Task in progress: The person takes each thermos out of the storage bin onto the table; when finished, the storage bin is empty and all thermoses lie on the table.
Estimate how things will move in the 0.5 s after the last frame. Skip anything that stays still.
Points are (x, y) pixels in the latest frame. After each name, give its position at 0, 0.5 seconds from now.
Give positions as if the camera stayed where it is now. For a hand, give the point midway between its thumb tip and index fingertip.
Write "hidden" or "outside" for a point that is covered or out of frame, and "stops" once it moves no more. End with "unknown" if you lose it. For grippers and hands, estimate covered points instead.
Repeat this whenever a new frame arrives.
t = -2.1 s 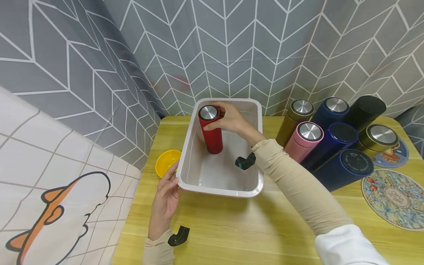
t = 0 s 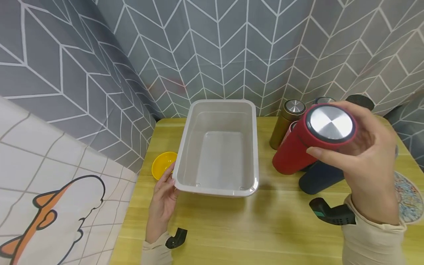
red thermos with silver lid: (310, 141) (300, 163)
right hand: (320, 129) (304, 152)

